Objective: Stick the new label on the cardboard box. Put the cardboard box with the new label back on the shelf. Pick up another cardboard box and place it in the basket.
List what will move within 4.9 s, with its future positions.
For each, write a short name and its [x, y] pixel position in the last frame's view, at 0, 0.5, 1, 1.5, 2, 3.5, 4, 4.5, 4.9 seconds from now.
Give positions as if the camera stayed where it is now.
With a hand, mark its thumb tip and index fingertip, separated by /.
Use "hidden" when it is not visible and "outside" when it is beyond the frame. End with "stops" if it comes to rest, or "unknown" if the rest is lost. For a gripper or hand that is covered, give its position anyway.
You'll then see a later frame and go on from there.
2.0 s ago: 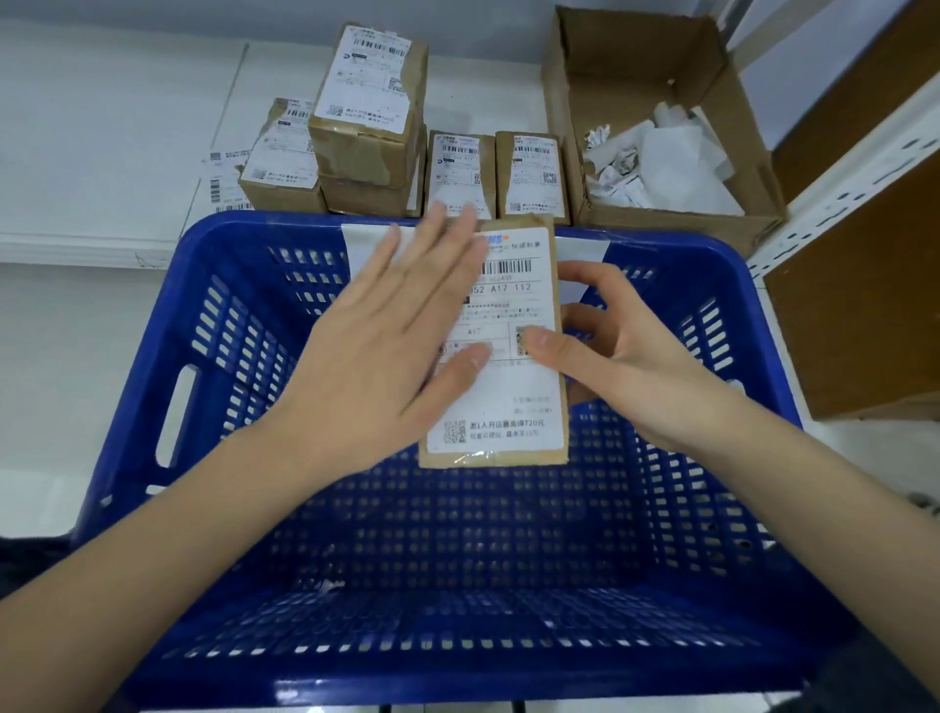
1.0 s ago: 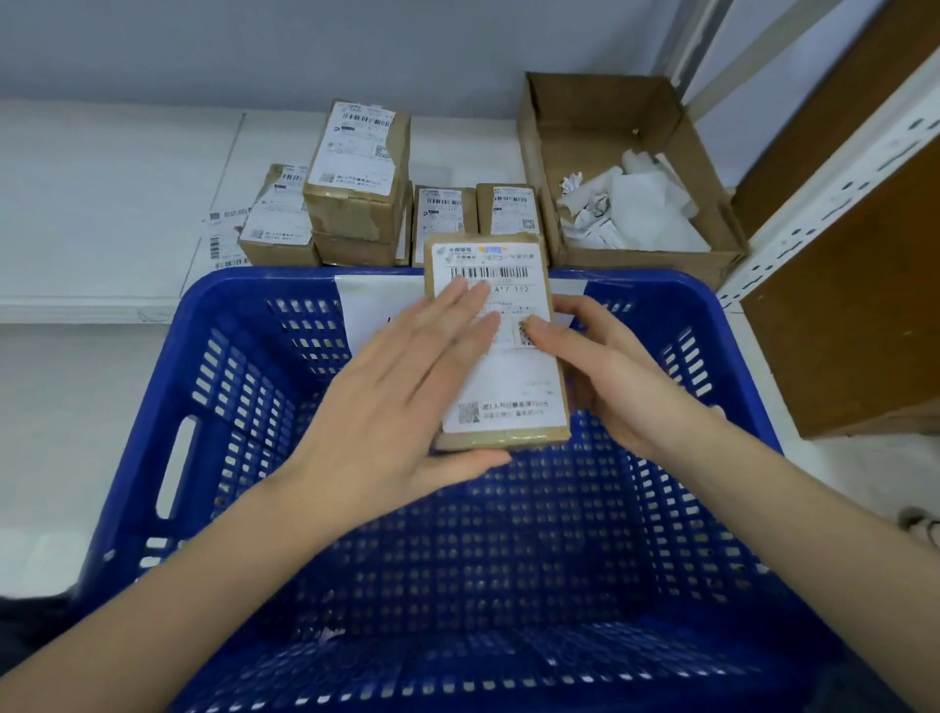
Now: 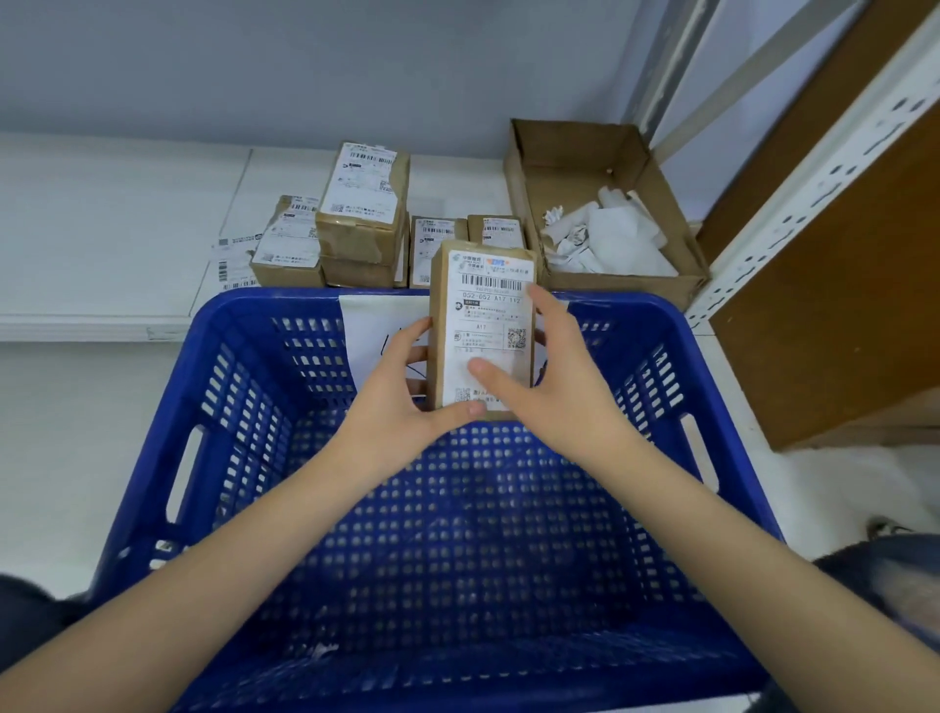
cardboard box with smooth new label: [483, 329] [475, 336] [469, 266] [461, 219] [443, 235] stops
taped cardboard box with worn label: [363, 200] [363, 200] [362, 197] [368, 195] [373, 196] [495, 382] [495, 436] [491, 419] [504, 429]
old white shipping label: [361, 182] [361, 182] [362, 176] [367, 175] [371, 176] [496, 381] [494, 440] [491, 424] [504, 436]
left hand: [483, 402]/[440, 306] [479, 422]/[452, 326] [382, 205]/[346, 161] [413, 201]/[335, 168] [413, 201]/[344, 168] [471, 433]/[459, 329] [429, 462]/[474, 324] [473, 477]/[440, 365] [481, 488]/[458, 377]
right hand: [469, 361]/[518, 278] [424, 371]/[499, 279] [427, 291]/[483, 230] [422, 224]/[479, 186] [412, 238]/[464, 204] [516, 425]/[525, 355] [541, 449]/[504, 374] [468, 464]/[478, 436] [465, 469]/[490, 447]

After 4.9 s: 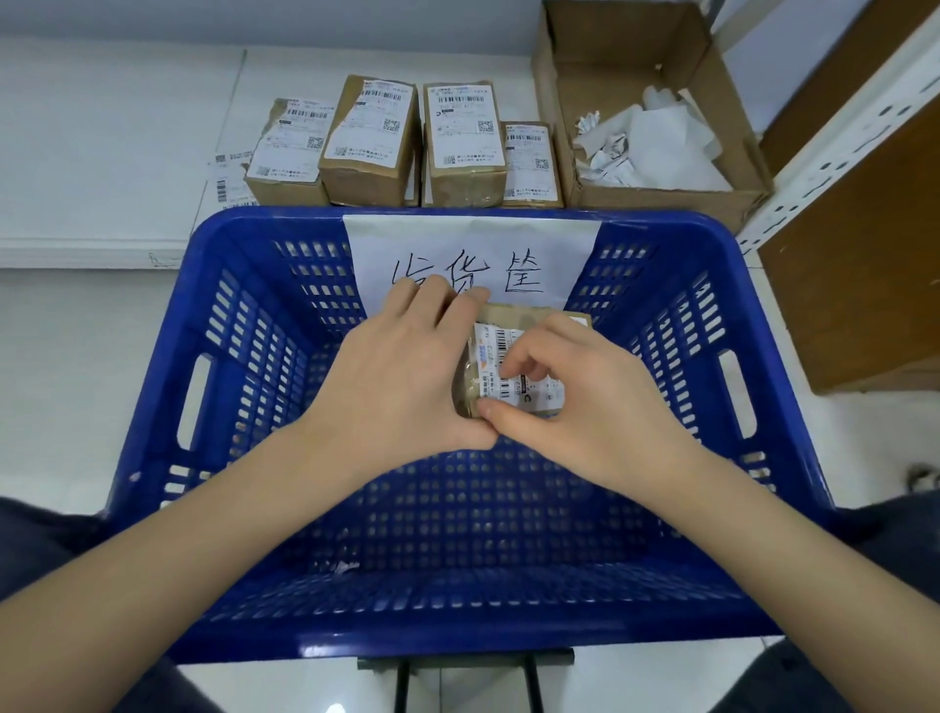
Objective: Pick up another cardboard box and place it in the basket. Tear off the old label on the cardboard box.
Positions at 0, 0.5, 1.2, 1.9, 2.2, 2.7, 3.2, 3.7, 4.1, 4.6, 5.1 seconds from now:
taped cardboard box with worn label: [521, 360] [520, 370] [515, 377] [512, 377] [507, 385] [501, 378] [503, 386] [495, 372] [502, 376] [509, 380] [519, 375]
old white shipping label: [521, 368] [520, 376] [518, 382] [517, 384] [513, 392] [505, 385] [507, 393] [499, 379] [506, 382] [514, 380] [523, 375]
left hand: [493, 423]/[472, 303] [479, 438]/[466, 317] [482, 443]/[460, 333] [483, 448]/[450, 340] [487, 468]/[448, 356] [478, 456]/[445, 348] [481, 466]/[442, 356] [479, 450]/[440, 342] [461, 458]/[439, 342] [498, 438]/[459, 336] [479, 451]/[464, 326]
right hand: [476, 403]/[505, 379] [481, 414]/[499, 396] [489, 415]/[502, 413] [479, 429]/[496, 422] [475, 435]/[495, 435] [468, 428]/[486, 423] [472, 429]/[487, 434] [471, 419]/[485, 416] [475, 419]/[492, 412] [486, 415]/[504, 423] [475, 417]/[525, 418]

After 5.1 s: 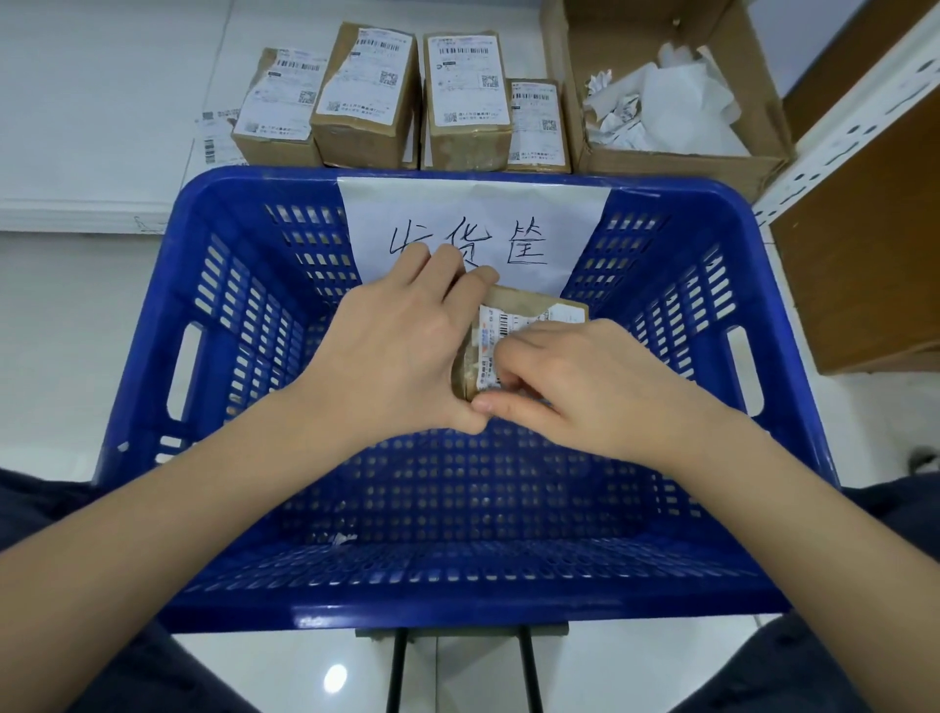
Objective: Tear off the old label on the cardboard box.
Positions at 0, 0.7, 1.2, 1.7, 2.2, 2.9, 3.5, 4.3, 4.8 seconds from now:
taped cardboard box with worn label: [521, 347] [531, 322] [535, 321] [543, 326] [551, 318] [541, 294] [541, 316] [529, 308] [524, 287]
old white shipping label: [526, 347] [534, 314] [543, 312] [549, 322] [563, 314] [552, 292] [547, 314] [557, 313] [550, 291]
left hand: [478, 425]/[464, 294] [506, 392]/[469, 267] [502, 389]/[476, 263] [502, 386]/[481, 265] [509, 385]/[491, 253] [498, 366]/[471, 241] [480, 398]/[460, 265] [496, 381]/[523, 278] [496, 362]/[503, 265]
right hand: [474, 389]/[527, 392] [497, 351]/[537, 369] [494, 339]/[522, 364] [478, 331]/[537, 346] [512, 301]/[532, 338] [486, 325]/[527, 298] [506, 324]/[496, 317] [551, 302]/[522, 298] [547, 269]/[521, 282]

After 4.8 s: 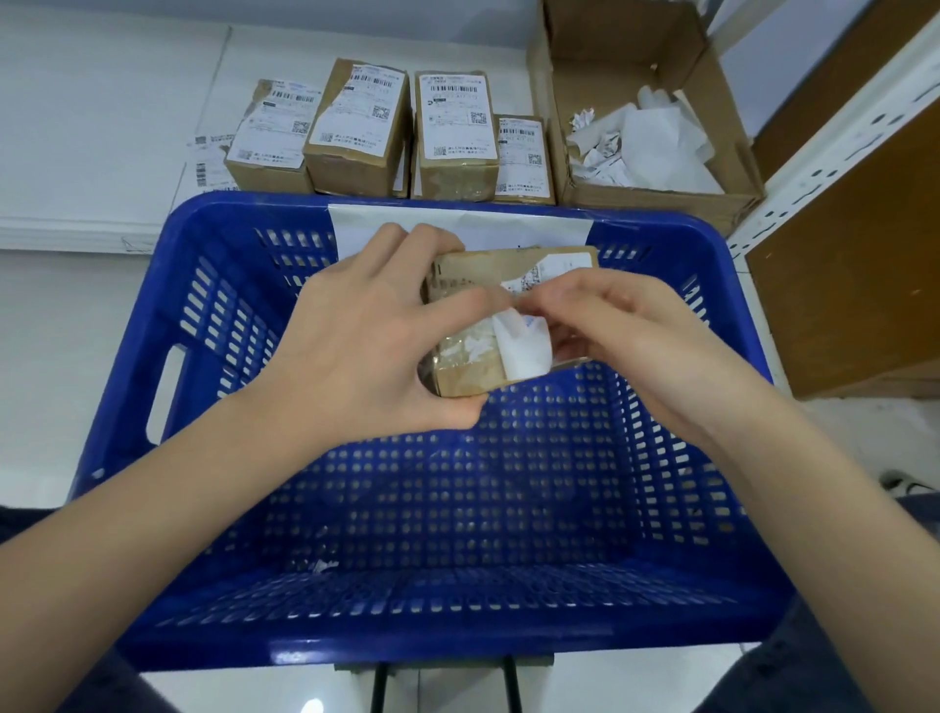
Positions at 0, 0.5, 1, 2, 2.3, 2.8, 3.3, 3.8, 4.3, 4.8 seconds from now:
taped cardboard box with worn label: [508, 319] [518, 328] [508, 307] [516, 304] [512, 310] [515, 324] [510, 306] [507, 336] [492, 345] [489, 349]
old white shipping label: [533, 323] [542, 329] [531, 308] [545, 297] [535, 302] [540, 312] [533, 296] [526, 320] [510, 338] [510, 343]
left hand: [481, 391]/[489, 297] [481, 389]/[516, 298] [482, 377]/[483, 299] [489, 371]/[497, 278] [492, 374]/[479, 265] [487, 375]/[480, 278] [484, 369]/[467, 261] [454, 404]/[440, 273] [468, 411]/[423, 302] [460, 420]/[407, 311]
right hand: [530, 303]/[505, 315] [523, 326]/[514, 317] [557, 304]/[512, 291] [531, 313]/[521, 301] [510, 322]/[519, 283] [524, 335]/[525, 321] [501, 316]/[500, 316] [481, 344]/[483, 358] [505, 334]/[507, 347] [539, 305]/[513, 335]

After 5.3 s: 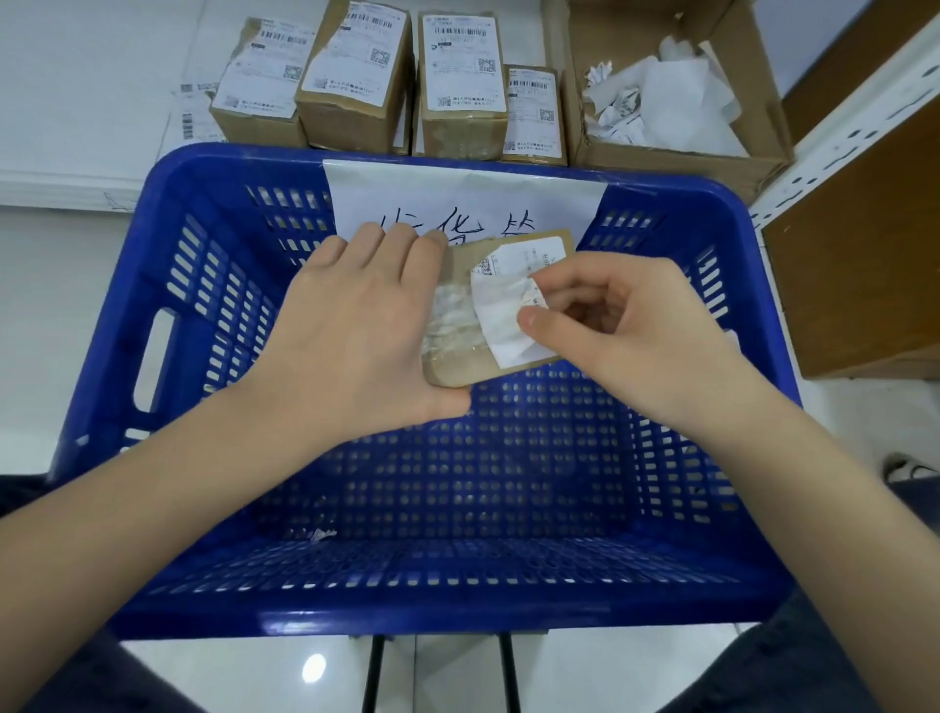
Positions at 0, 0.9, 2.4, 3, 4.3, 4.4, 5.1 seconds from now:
left hand: [458, 384]/[408, 261] [440, 401]/[408, 277] [421, 377]/[390, 245] [420, 379]/[398, 251] [435, 394]/[398, 278] [437, 401]/[400, 283] [460, 384]/[410, 261]
right hand: [512, 315]/[507, 306] [504, 273]/[512, 310] [510, 269]/[479, 319] [482, 303]/[477, 313] [498, 299]/[503, 328] [515, 261]/[504, 321] [520, 295]/[515, 299]

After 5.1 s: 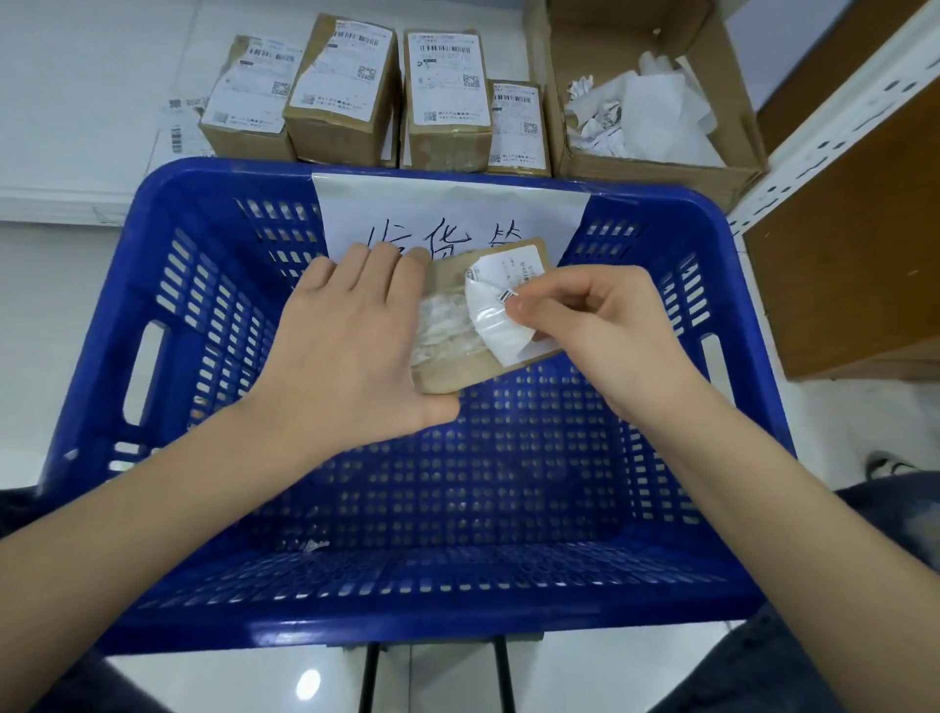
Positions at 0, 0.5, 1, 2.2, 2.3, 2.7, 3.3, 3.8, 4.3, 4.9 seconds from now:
taped cardboard box with worn label: [467, 316] [466, 315] [457, 320] [461, 319] [463, 320] [461, 314] [461, 316] [420, 349] [433, 325] [432, 301]
old white shipping label: [508, 303] [515, 296] [504, 304] [510, 300] [511, 300] [508, 297] [505, 299] [471, 339] [496, 318] [520, 293]
left hand: [449, 391]/[398, 272] [456, 383]/[468, 266] [443, 386]/[458, 297] [447, 376]/[462, 282] [449, 377]/[464, 284] [445, 373]/[457, 279] [441, 373]/[428, 275] [448, 400]/[408, 271] [453, 375]/[422, 240] [441, 362]/[486, 256]
right hand: [505, 304]/[499, 308] [533, 285]/[521, 288] [521, 272]/[529, 333] [491, 314]/[515, 317] [495, 315]/[517, 315] [500, 302]/[494, 298] [493, 308]/[494, 311] [449, 339]/[457, 342] [495, 306]/[494, 307] [539, 273]/[541, 277]

